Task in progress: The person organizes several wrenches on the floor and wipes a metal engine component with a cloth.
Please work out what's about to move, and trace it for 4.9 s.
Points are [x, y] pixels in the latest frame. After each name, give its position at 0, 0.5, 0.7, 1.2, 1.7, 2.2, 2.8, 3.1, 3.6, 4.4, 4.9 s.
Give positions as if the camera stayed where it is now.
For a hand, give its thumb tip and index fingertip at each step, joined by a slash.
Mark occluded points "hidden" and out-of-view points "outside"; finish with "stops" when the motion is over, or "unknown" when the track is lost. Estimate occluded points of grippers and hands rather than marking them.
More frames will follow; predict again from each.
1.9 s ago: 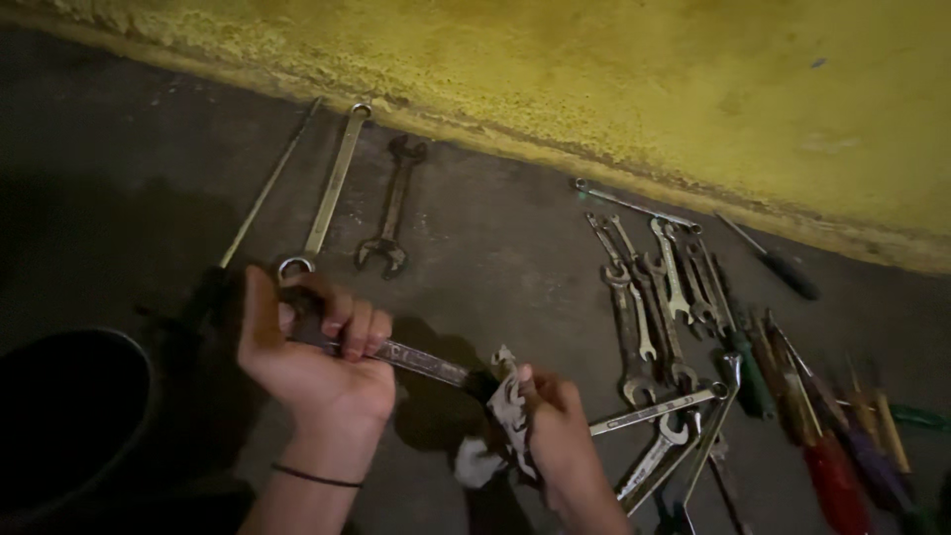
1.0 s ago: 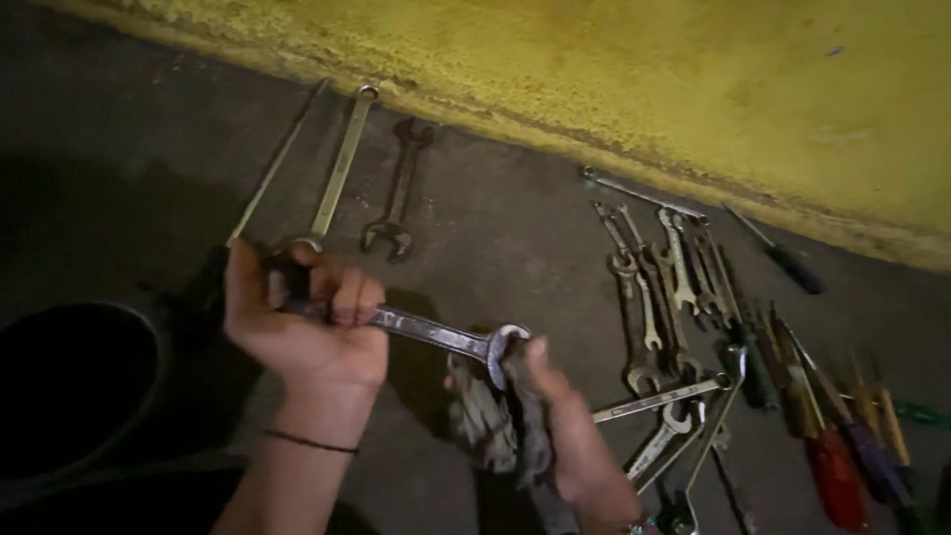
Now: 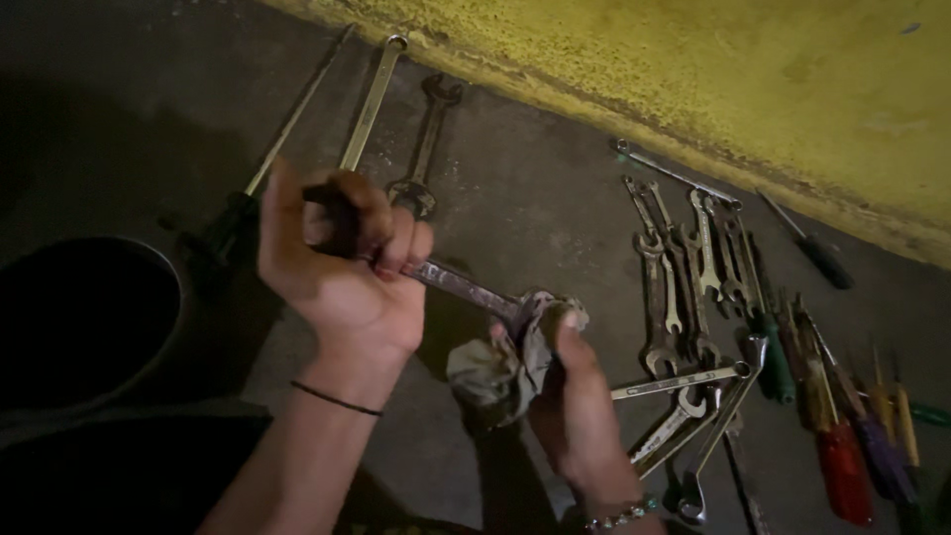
large dark open-ended wrench: [438, 276] [508, 299] [485, 280] [470, 278] [602, 281] [608, 318] [591, 315] [604, 315] [555, 330] [504, 310] [496, 305]
dirty grey cloth rag: [514, 357] [537, 375] [536, 355] [555, 350] [782, 345] [701, 331] [695, 296] [672, 297] hidden hidden hidden
left hand: [265, 164]/[341, 215] [408, 197]/[465, 243] [354, 176]/[423, 225] [313, 169]/[387, 214] [509, 232]/[511, 208] [617, 316]/[647, 281] [591, 302]/[594, 288] [618, 331]/[611, 295] [609, 293]/[578, 314] [537, 306]/[512, 297] [524, 315]/[499, 289]
right hand: [575, 303]/[519, 309] [605, 326]/[578, 322] [617, 331]/[572, 324] [574, 317]/[565, 321] [753, 328]/[790, 325] [664, 328]/[699, 289] [675, 317]/[700, 282] [674, 343]/[640, 319] [546, 350]/[527, 352] [529, 332]/[510, 322] [517, 318]/[497, 300]

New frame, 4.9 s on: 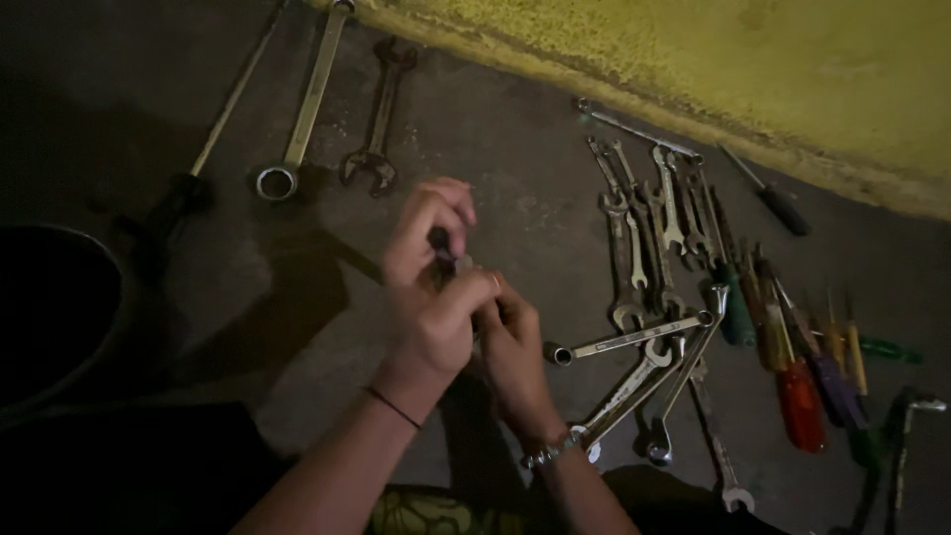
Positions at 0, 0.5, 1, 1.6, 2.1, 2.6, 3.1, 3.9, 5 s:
large dark open-ended wrench: [449, 267] [454, 272] [433, 268] [436, 263] [446, 279] [469, 266] [431, 267] [460, 296] [455, 286]
dirty grey cloth rag: hidden hidden [469, 317] [461, 265] [468, 303] [501, 292] [516, 291] [471, 284] [480, 288]
left hand: [478, 276]/[451, 251] [485, 274]/[455, 258] [458, 257]/[424, 247] [456, 261]/[426, 251] [454, 209]/[442, 221] [525, 214]/[452, 219] [361, 157]/[373, 169] [384, 234]/[393, 232] [378, 232]/[380, 213]
right hand: [478, 283]/[459, 266] [471, 284]/[458, 262] [472, 284]/[454, 268] [480, 295]/[464, 264] [482, 296]/[467, 276] [529, 274]/[513, 249] [550, 267]/[537, 243] [452, 305]/[447, 273] [465, 331]/[438, 289]

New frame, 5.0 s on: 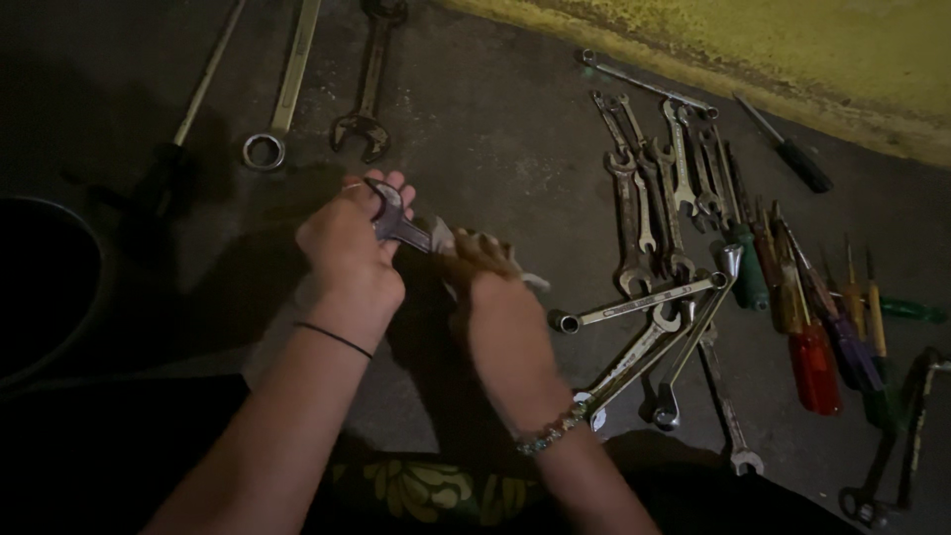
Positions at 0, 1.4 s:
large dark open-ended wrench: [453, 253] [519, 254]
dirty grey cloth rag: [478, 254] [552, 198]
left hand: [370, 197]/[373, 177] [525, 165]/[550, 161]
right hand: [464, 298]/[435, 255] [563, 200]/[565, 157]

